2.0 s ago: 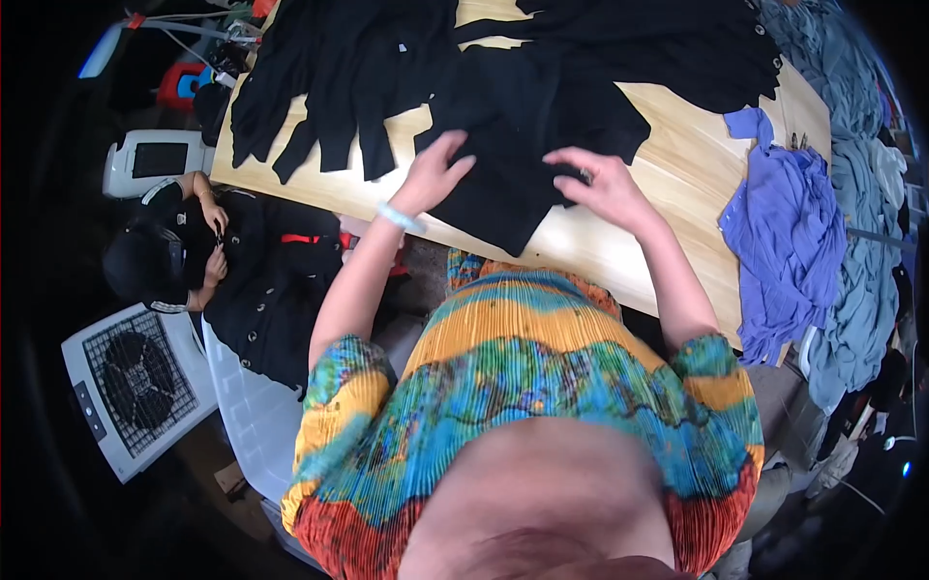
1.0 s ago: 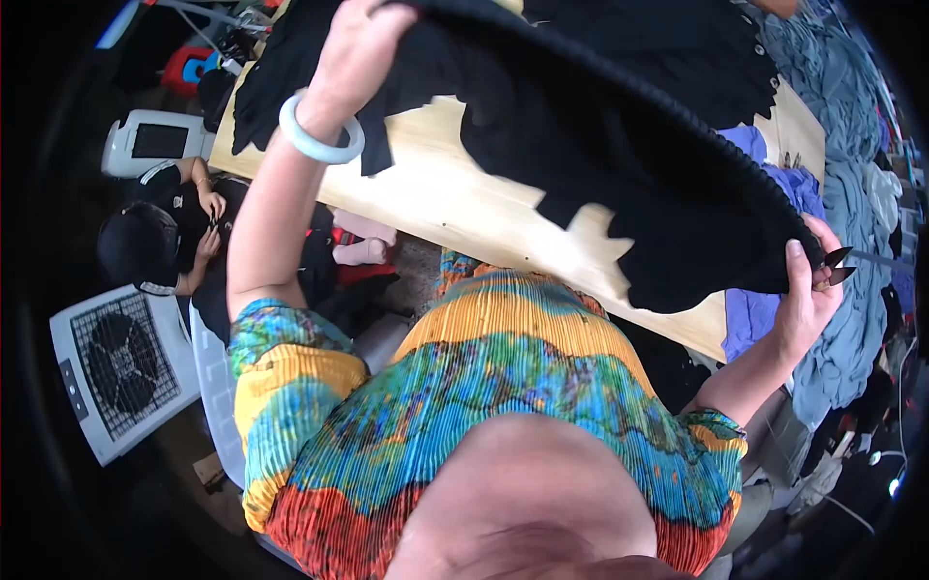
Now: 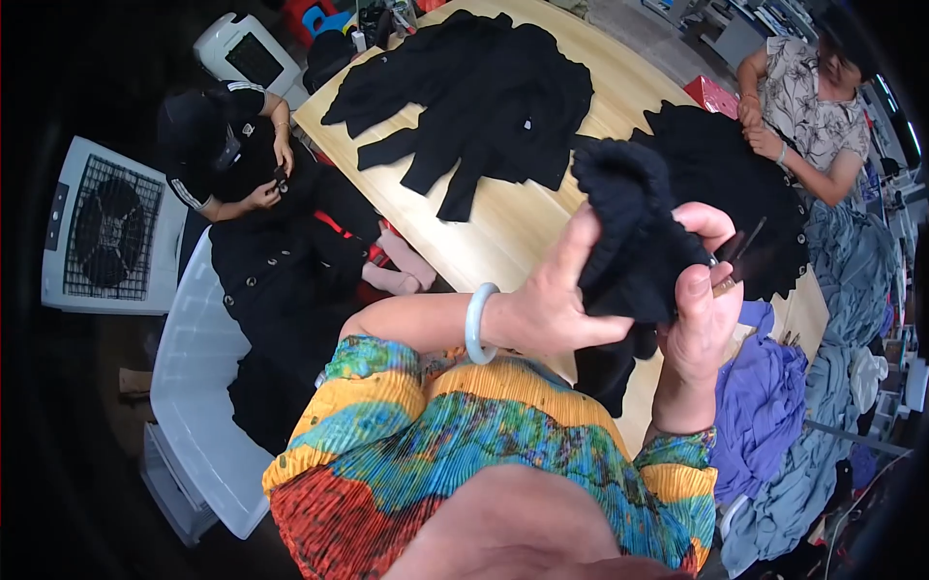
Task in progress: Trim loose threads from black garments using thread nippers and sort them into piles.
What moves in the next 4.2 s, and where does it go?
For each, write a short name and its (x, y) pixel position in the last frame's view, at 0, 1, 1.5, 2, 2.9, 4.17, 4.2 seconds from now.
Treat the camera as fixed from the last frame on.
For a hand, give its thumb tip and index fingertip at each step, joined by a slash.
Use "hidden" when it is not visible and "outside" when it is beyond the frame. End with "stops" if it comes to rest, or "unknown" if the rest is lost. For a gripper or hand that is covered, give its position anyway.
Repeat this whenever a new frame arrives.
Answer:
black buttoned garment: (631, 239) (483, 119) stops
thread nippers: (733, 261) (664, 254) (621, 253) (576, 253) (347, 304) (332, 397) (335, 397)
left hand: (619, 326)/(616, 198) outside (226, 56)/outside unknown
right hand: (682, 265)/(678, 211) (654, 244)/(634, 245) unknown

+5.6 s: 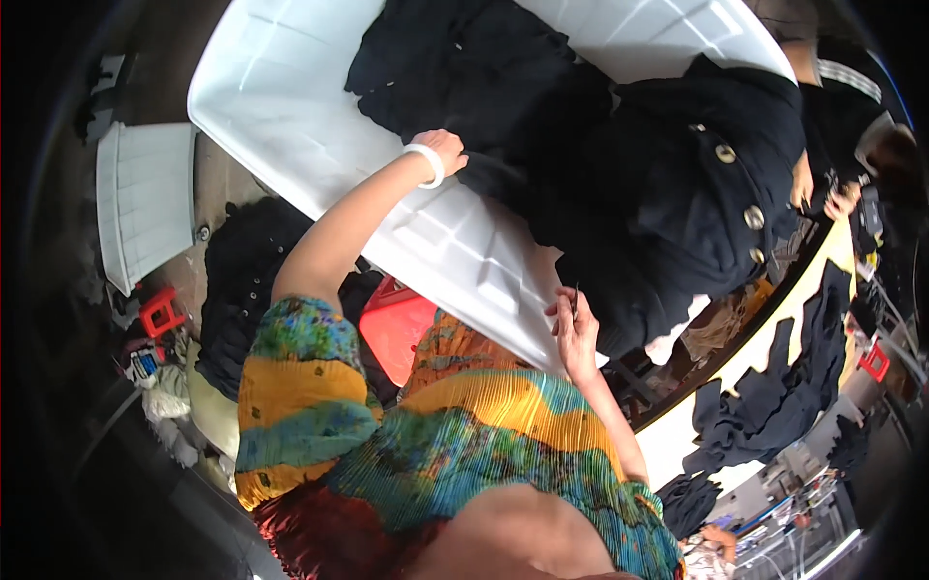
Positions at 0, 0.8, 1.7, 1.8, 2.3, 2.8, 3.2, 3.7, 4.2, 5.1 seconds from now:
black buttoned garment: (464, 109) (311, 402) (735, 547) (724, 564) outside (645, 574) (655, 558) (668, 559) (658, 573) (639, 577)
thread nippers: (575, 304) (501, 296) outside outside outside outside (631, 559) (649, 560) outside outside
left hand: (464, 157)/(449, 156) (185, 541)/(197, 549) unknown
right hand: (565, 299)/(559, 294) (483, 338)/(477, 265) outside outside outside (617, 574)/outside (638, 552)/(638, 560) (659, 552)/(659, 557) (646, 577)/outside outside

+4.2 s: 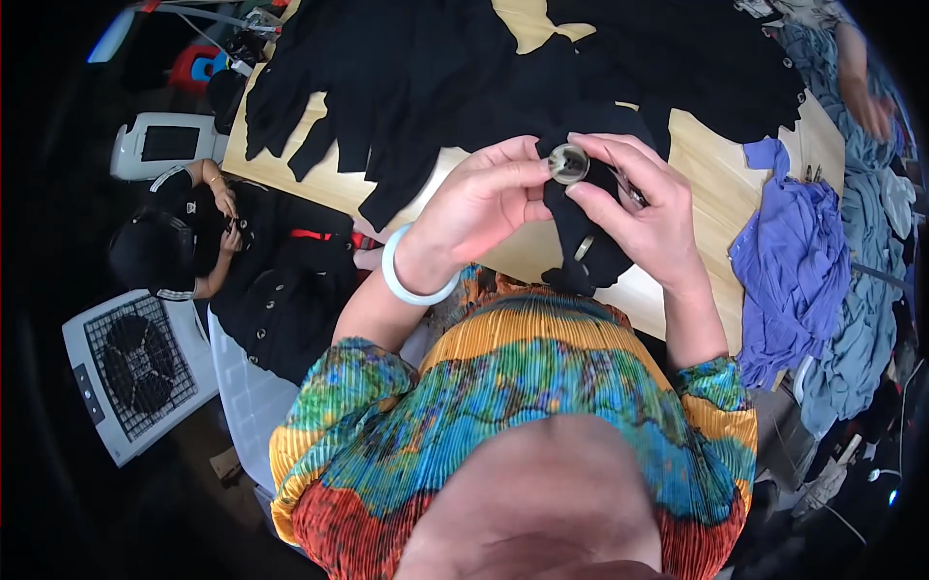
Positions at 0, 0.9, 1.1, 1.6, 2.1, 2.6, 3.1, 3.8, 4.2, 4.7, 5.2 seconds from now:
black buttoned garment: (573, 138) (599, 205) (600, 211) (619, 182) (622, 189) (631, 169) (631, 165) (620, 161) (604, 161) (605, 154) (594, 150)
thread nippers: (629, 187) (684, 191) (688, 212) (621, 253) (712, 204) (645, 244) (645, 240) (650, 209) (659, 211) (672, 197) (641, 208)
left hand: (533, 163)/(560, 154) (560, 214)/(590, 200) (560, 219)/(597, 191) (568, 213)/(585, 207) (572, 206)/(589, 175) (581, 212)/(597, 170) (584, 219)/(598, 181) (580, 210)/(586, 172) (532, 153)/(555, 129) (554, 147)/(602, 161) (591, 181)/(611, 182)
right hand: (578, 191)/(582, 138) (634, 185)/(636, 184) (635, 208)/(640, 203) (622, 231)/(616, 219) (681, 193)/(698, 161) (641, 262)/(648, 235) (635, 251)/(643, 229) (643, 221)/(648, 207) (638, 221)/(645, 168) (632, 207)/(644, 174) (619, 210)/(621, 180)

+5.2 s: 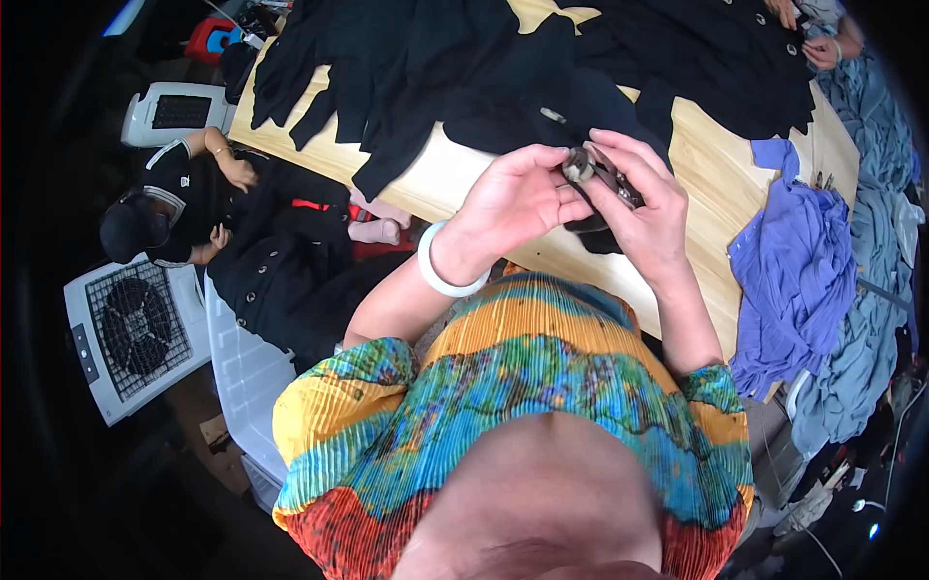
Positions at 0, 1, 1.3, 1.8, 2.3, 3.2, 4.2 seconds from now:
black buttoned garment: (566, 116) (579, 124) (599, 140) (590, 131) (584, 129) (595, 131) (602, 148)
thread nippers: (615, 178) (654, 181) (699, 192) (635, 223) (627, 217) (627, 211) (730, 147)
left hand: (561, 147)/(584, 150) (590, 170)/(608, 174) (565, 178)/(592, 171) (561, 179)/(589, 156) (566, 189)/(590, 164) (572, 177)/(593, 156) (555, 152)/(578, 137)
right hand: (591, 180)/(593, 147) (654, 172)/(651, 155) (666, 177)/(688, 155) (625, 237)/(632, 217) (610, 225)/(621, 209) (604, 213)/(618, 197) (700, 139)/(698, 124)

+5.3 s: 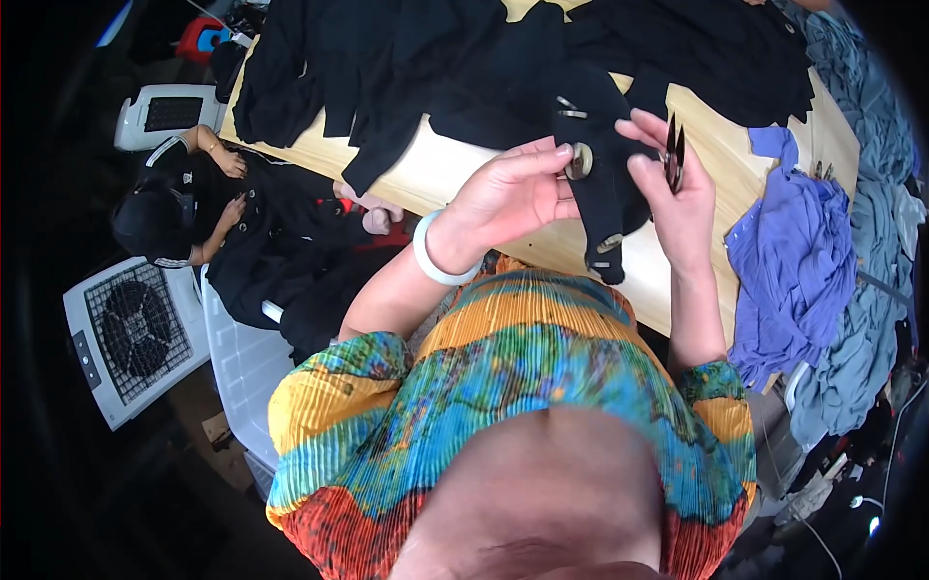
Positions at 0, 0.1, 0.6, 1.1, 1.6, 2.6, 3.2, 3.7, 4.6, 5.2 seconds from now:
thread nippers: (674, 154) (656, 194) (628, 191) (681, 214) (637, 213) (680, 166) (693, 173) (670, 176) (619, 204) (651, 172)
left hand: (567, 144)/(590, 144) (567, 145)/(586, 146) (577, 164)/(583, 165) (569, 172)/(600, 142) (572, 183)/(597, 153) (566, 175)/(595, 142) (557, 144)/(587, 118) (560, 155)/(592, 139) (558, 163)/(597, 128) (522, 97)/(572, 97)
right hand: (626, 163)/(635, 124) (609, 189)/(615, 140) (640, 190)/(628, 166) (664, 219)/(677, 180) (624, 222)/(634, 203) (658, 186)/(672, 167) (662, 164)/(662, 147) (627, 157)/(637, 145) (597, 207)/(618, 185) (617, 181)/(627, 147)

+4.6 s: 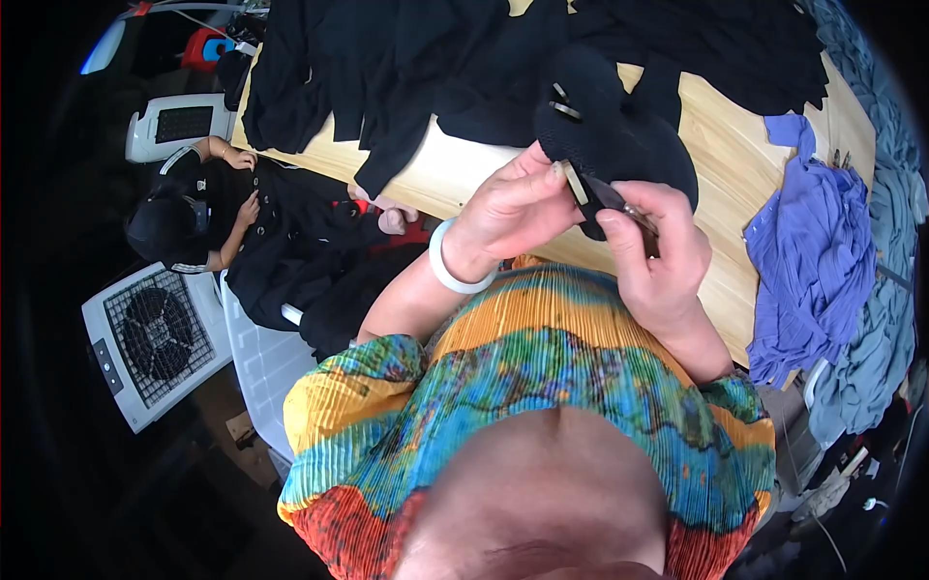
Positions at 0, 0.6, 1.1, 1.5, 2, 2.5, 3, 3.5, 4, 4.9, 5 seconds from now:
black buttoned garment: (595, 123) (588, 127) (601, 127) (581, 111) (590, 117) (597, 126) stops
thread nippers: (624, 209) (660, 171) (679, 137) (642, 186) (675, 195) (663, 233) (648, 224) (646, 220) (670, 187) (678, 193) (672, 215)
left hand: (559, 168)/(599, 128) (521, 99)/(572, 95) (587, 164)/(602, 161) (565, 149)/(601, 143) (579, 172)/(608, 156) (573, 182)/(605, 155) (575, 192)/(602, 167) (578, 188)/(604, 162) (567, 178)/(598, 154) (567, 186)/(597, 163) (569, 183)/(599, 165)
right hand: (602, 213)/(623, 189) (625, 182)/(634, 146) (643, 140)/(651, 120) (617, 196)/(618, 148) (669, 183)/(662, 157) (644, 242)/(659, 210) (628, 234)/(645, 208) (623, 225)/(641, 203) (647, 203)/(658, 189) (642, 201)/(663, 173) (631, 206)/(652, 166)

